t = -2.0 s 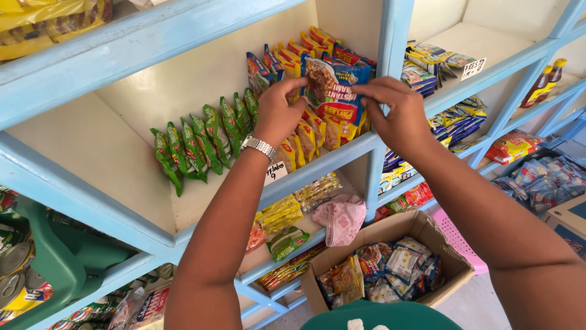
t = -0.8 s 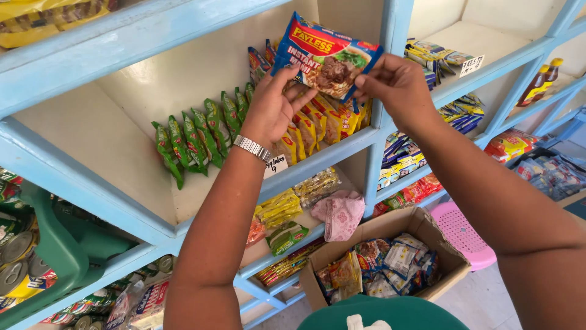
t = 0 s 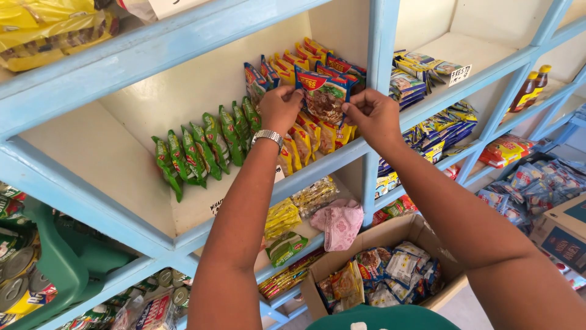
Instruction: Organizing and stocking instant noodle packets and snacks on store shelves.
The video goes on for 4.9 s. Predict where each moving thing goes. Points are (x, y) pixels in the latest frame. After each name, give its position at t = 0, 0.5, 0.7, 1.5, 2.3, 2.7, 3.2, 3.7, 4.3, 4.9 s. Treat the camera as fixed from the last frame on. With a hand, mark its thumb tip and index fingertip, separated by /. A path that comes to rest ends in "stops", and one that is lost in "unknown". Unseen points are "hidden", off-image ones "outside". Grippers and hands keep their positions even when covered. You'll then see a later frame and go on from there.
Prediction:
blue Payless instant mami packet: (323, 95) (331, 94) (335, 93) (322, 90) hidden hidden hidden hidden hidden hidden
blue Payless instant mami packet: hidden hidden hidden hidden hidden hidden hidden hidden (405, 277) (370, 273)
left hand: (301, 90)/(298, 90) (334, 99)/(310, 78) (340, 99)/(314, 76) (328, 98)/(298, 75) (371, 270)/(371, 257) (371, 286)/(370, 275) (365, 292)/(363, 280) (368, 292)/(365, 280) (367, 289)/(365, 279) (372, 288)/(364, 262)
right hand: (346, 105)/(350, 106) (349, 108)/(352, 109) (349, 111)/(355, 104) (361, 148)/(364, 139) (418, 250)/(418, 246) (406, 281)/(406, 267) (402, 271)/(400, 259) (400, 259)/(401, 249) (416, 265)/(415, 263) (377, 273)/(377, 271)

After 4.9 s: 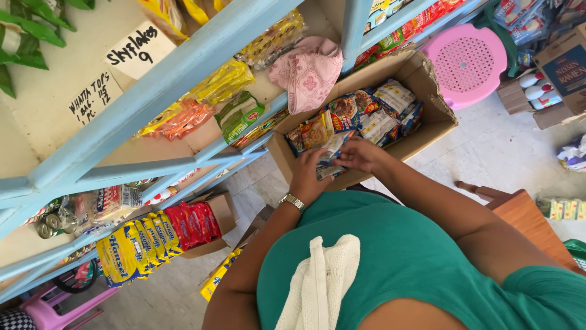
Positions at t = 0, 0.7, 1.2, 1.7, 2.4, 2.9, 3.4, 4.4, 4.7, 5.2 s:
blue Payless instant mami packet: (333, 153) (318, 142) (316, 139) (309, 139) (302, 129) (290, 55) outside outside outside outside
left hand: (331, 176)/(326, 150) (294, 144)/(298, 136) (288, 142)/(289, 140) (276, 138)/(277, 130) (255, 141)/(252, 120) (189, 54)/(184, 23) outside outside outside outside
right hand: (343, 148)/(343, 144) (337, 133)/(331, 124) (340, 134)/(331, 124) (338, 139)/(332, 130) (355, 127)/(355, 120) (369, 68)/(379, 63) outside outside outside outside

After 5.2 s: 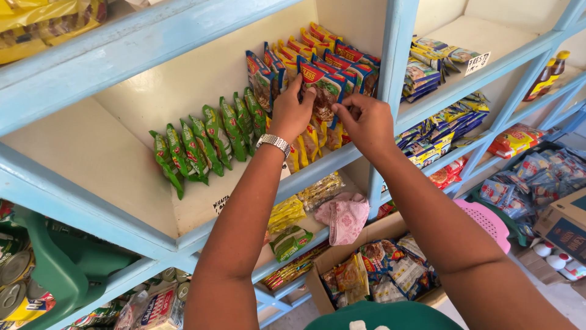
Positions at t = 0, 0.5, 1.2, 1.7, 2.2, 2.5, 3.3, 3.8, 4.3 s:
blue Payless instant mami packet: (322, 91) (319, 92) (337, 86) stops
blue Payless instant mami packet: (407, 271) (407, 271) (407, 271) (407, 271) (407, 271) (408, 262) (389, 275) (372, 278) (366, 267)
left hand: (314, 89)/(299, 75) (313, 92)/(297, 73) (334, 128)/(331, 105) (363, 258)/(364, 246) (359, 288)/(357, 278) (366, 291)/(364, 281) (375, 295)/(374, 287) (367, 277)/(354, 252) (363, 268)/(355, 257)
right hand: (335, 108)/(344, 110) (342, 125)/(346, 123) (393, 189)/(397, 185) (411, 243)/(416, 241) (419, 271)/(420, 263) (405, 272)/(407, 265) (394, 281)/(389, 275) (392, 272)/(381, 268) (381, 255)/(376, 246)

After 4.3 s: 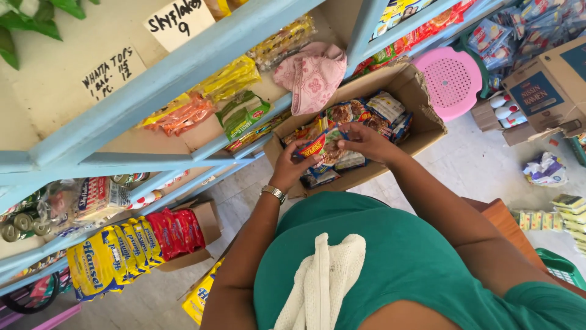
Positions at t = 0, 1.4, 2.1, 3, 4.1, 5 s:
blue Payless instant mami packet: (322, 148) (319, 129) (318, 87) (326, 64) outside outside
left hand: (318, 158)/(311, 143) (286, 147)/(283, 133) (261, 109)/(249, 89) (252, 82)/(244, 54) outside outside
right hand: (340, 144)/(336, 132) (350, 123)/(347, 123) (374, 107)/(368, 91) (399, 98)/(404, 92) outside outside

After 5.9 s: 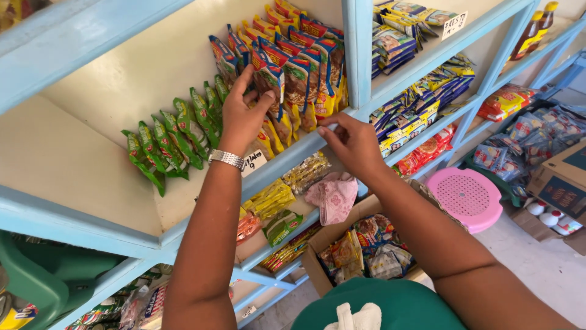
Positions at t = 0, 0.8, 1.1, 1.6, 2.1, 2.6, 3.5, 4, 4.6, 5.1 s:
yellow Payless instant mami packet: (343, 252) (343, 252) (343, 252) (343, 252) (343, 252) (345, 243) (372, 253) (360, 245) (356, 234) (353, 215)
left hand: (272, 95)/(251, 66) (350, 207)/(351, 191) (354, 252)/(351, 239) (353, 261)/(351, 252) (344, 267)/(341, 257) (346, 269)/(342, 259) (348, 270)/(345, 260) (348, 260)/(341, 254) (341, 239)/(338, 233) (328, 229)/(327, 225)
right hand: (321, 131)/(324, 124) (395, 197)/(399, 193) (411, 220)/(414, 216) (386, 265)/(381, 253) (368, 257)/(359, 241) (353, 258)/(349, 240) (377, 246)/(384, 239) (371, 238)/(363, 229) (366, 232)/(360, 225) (371, 206)/(368, 199)

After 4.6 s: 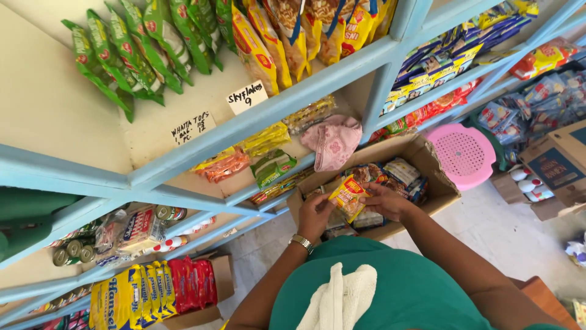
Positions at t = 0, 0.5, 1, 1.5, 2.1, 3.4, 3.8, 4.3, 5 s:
yellow Payless instant mami packet: (349, 197) (351, 179) (347, 183) (343, 186) (334, 161) outside outside outside outside
left hand: (335, 202)/(332, 195) (324, 191)/(323, 186) (320, 182)/(320, 171) (306, 176)/(309, 172) (304, 173)/(304, 165) outside outside outside outside
right hand: (361, 199)/(356, 189) (375, 175)/(373, 166) (369, 176)/(366, 165) (369, 177)/(365, 166) (377, 165)/(376, 155) outside outside outside outside

